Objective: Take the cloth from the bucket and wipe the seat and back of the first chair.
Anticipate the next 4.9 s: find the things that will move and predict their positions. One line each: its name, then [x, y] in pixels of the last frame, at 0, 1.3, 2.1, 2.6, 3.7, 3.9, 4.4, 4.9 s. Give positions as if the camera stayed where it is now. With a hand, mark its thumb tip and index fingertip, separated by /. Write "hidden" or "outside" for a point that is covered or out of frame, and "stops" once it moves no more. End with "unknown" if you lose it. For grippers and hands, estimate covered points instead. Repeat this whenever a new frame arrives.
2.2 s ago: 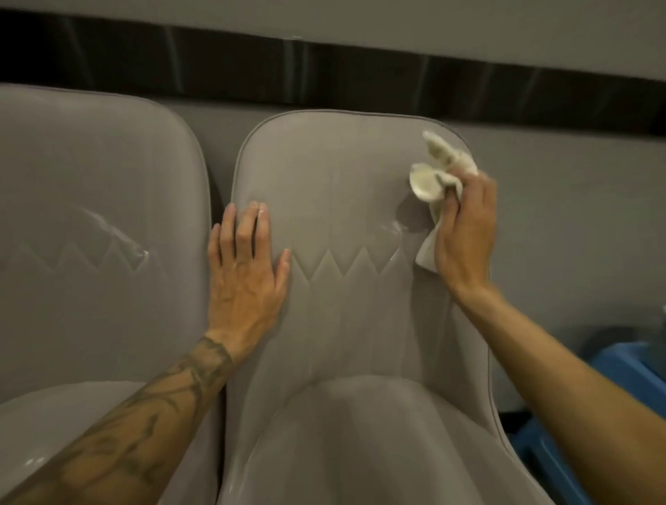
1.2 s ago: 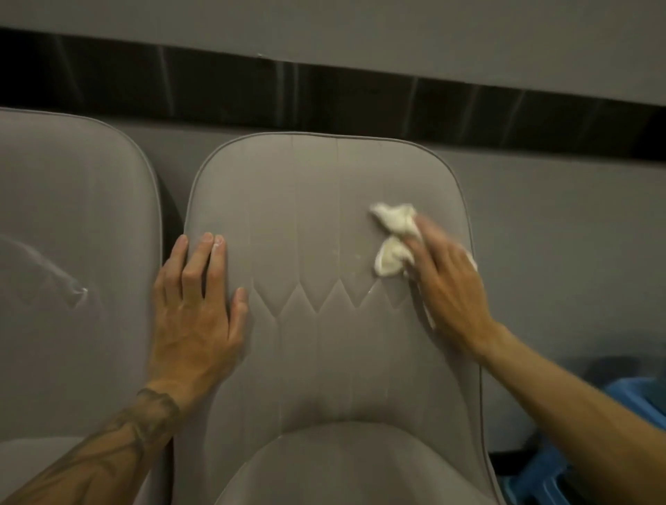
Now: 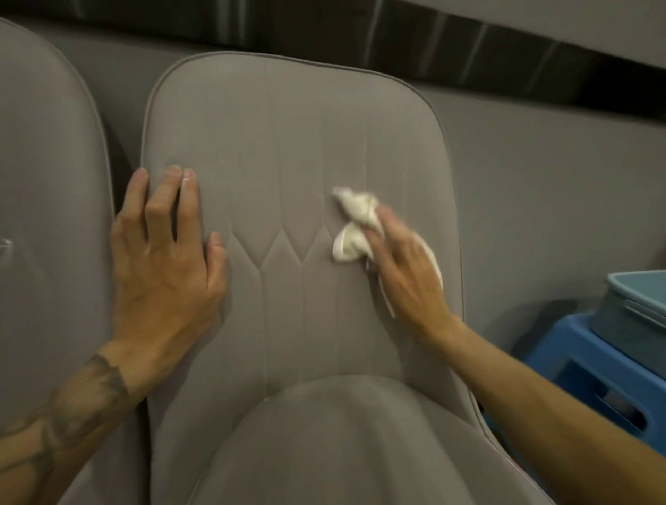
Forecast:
white cloth: [360, 227] [323, 195] [319, 67] [308, 167] [269, 90] [239, 203] [224, 176] [244, 339]
left hand: [208, 235]/[177, 175] [210, 234]/[180, 176] [208, 235]/[179, 176] [208, 234]/[179, 174] [205, 236]/[182, 176] [203, 235]/[182, 177] [199, 240]/[176, 180] [194, 239]/[175, 182]
right hand: [376, 251]/[365, 221] [334, 224]/[334, 193] [325, 89]/[329, 53] [315, 195]/[304, 161] [284, 124]/[283, 77] [261, 239]/[244, 203] [240, 210]/[225, 169] [241, 358]/[223, 339]

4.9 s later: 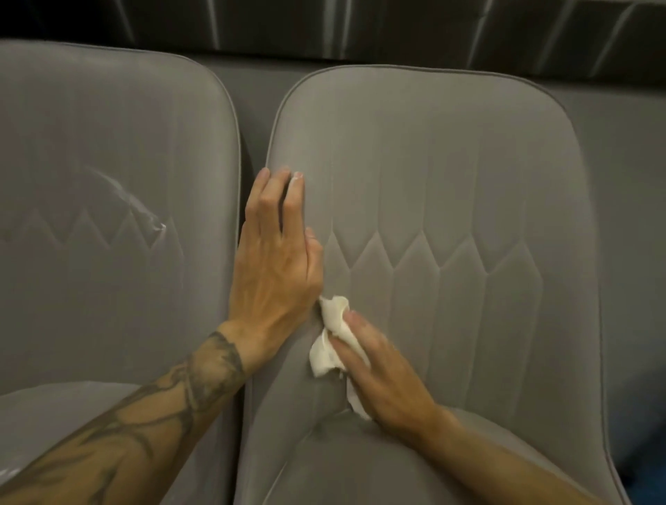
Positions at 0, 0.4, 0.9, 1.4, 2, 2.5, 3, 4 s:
white cloth: [333, 338] [330, 291] [309, 51] [255, 113] [244, 201] outside [542, 466] outside
left hand: [301, 232]/[291, 178] [299, 232]/[292, 180] [260, 238]/[251, 182] [242, 292]/[234, 235] [198, 428]/[206, 354] outside/[183, 496] outside/[203, 500] outside/[216, 480]
right hand: [328, 357]/[314, 335] [339, 318]/[322, 286] [320, 78]/[313, 43] [273, 136]/[262, 101] [268, 227]/[256, 192] outside [543, 491]/[539, 478] outside

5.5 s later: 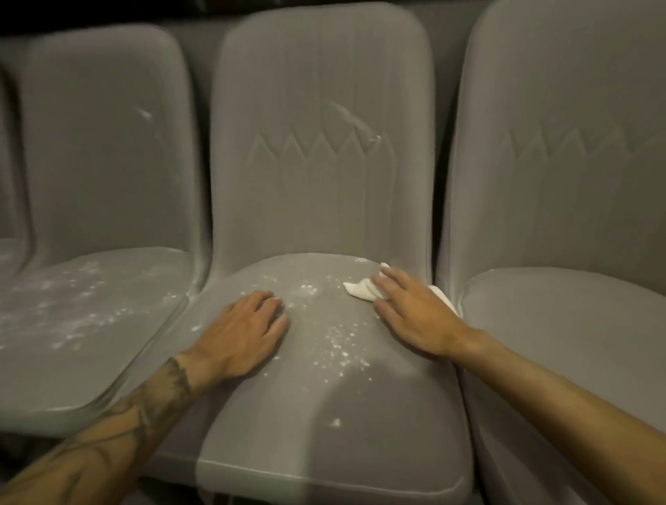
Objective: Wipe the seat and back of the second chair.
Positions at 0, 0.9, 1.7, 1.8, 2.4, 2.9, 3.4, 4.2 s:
white cloth: [370, 289] [330, 285] [294, 268] [276, 276] [341, 274] [341, 269] [322, 268] [295, 272]
left hand: [285, 315]/[283, 306] [207, 299]/[220, 287] [212, 297]/[223, 283] [213, 299]/[226, 284] [216, 303]/[226, 284] [214, 298]/[225, 285] [213, 298]/[226, 286] [198, 299]/[222, 281]
right hand: [379, 300]/[377, 276] [334, 295]/[339, 279] [295, 276]/[300, 263] [281, 288]/[280, 272] [348, 290]/[345, 274] [348, 280]/[347, 266] [330, 276]/[328, 264] [304, 283]/[299, 266]

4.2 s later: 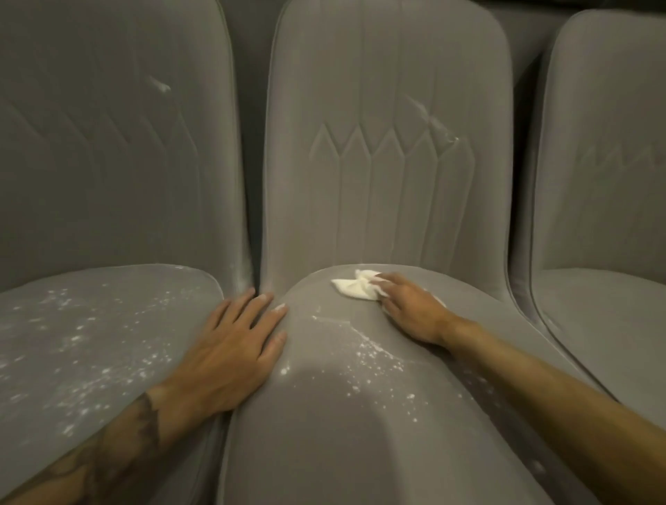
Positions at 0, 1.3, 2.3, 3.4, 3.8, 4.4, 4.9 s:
white cloth: [365, 286] [298, 295] [354, 316] [439, 341] [459, 336] [469, 338] [439, 364]
left hand: [279, 330]/[285, 304] [247, 336]/[252, 309] [242, 336]/[249, 310] [248, 333]/[249, 314] stops
right hand: [382, 299]/[367, 280] [318, 303]/[300, 284] [383, 328]/[362, 310] [469, 360]/[443, 335] [487, 356]/[462, 332] [495, 353]/[471, 328] [466, 390]/[440, 357]

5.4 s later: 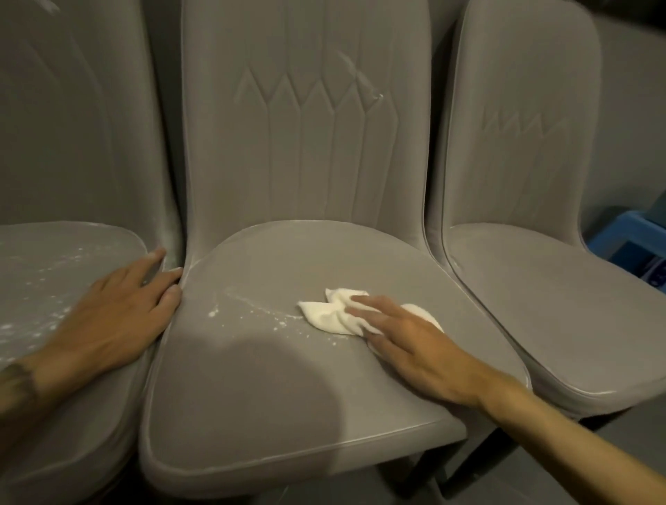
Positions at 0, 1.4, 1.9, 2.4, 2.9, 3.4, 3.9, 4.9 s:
white cloth: [339, 313] [217, 272] [213, 253] [182, 274] [202, 285] [217, 271] [176, 305] [200, 298]
left hand: [177, 284]/[180, 269] [166, 287]/[180, 265] [169, 283]/[178, 263] [135, 293]/[138, 264] [112, 308]/[119, 280] [113, 308]/[121, 279] [112, 306]/[121, 278] [110, 311]/[120, 283]
right hand: [369, 334]/[345, 308] [247, 277]/[224, 264] [239, 263]/[219, 247] [201, 288]/[188, 270] [229, 289]/[212, 280] [240, 276]/[225, 265] [209, 309]/[185, 296] [228, 299]/[208, 290]

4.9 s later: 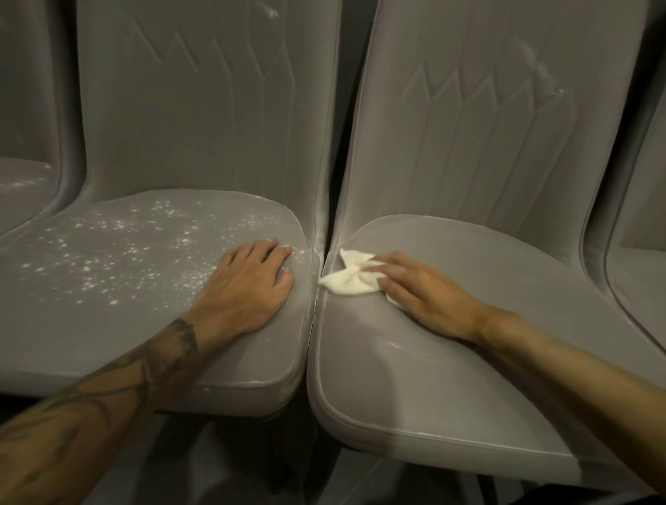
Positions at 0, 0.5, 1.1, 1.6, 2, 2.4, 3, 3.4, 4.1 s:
white cloth: [356, 275] [345, 284] [352, 329] [396, 315] [418, 313] [460, 312] [545, 308] [539, 330] [455, 355]
right hand: [383, 281]/[362, 268] [372, 290]/[354, 279] [383, 342]/[358, 322] [427, 329]/[404, 310] [448, 335]/[424, 312] [491, 334]/[465, 311] [569, 328]/[546, 305] [557, 350]/[533, 322] [481, 374]/[456, 340]

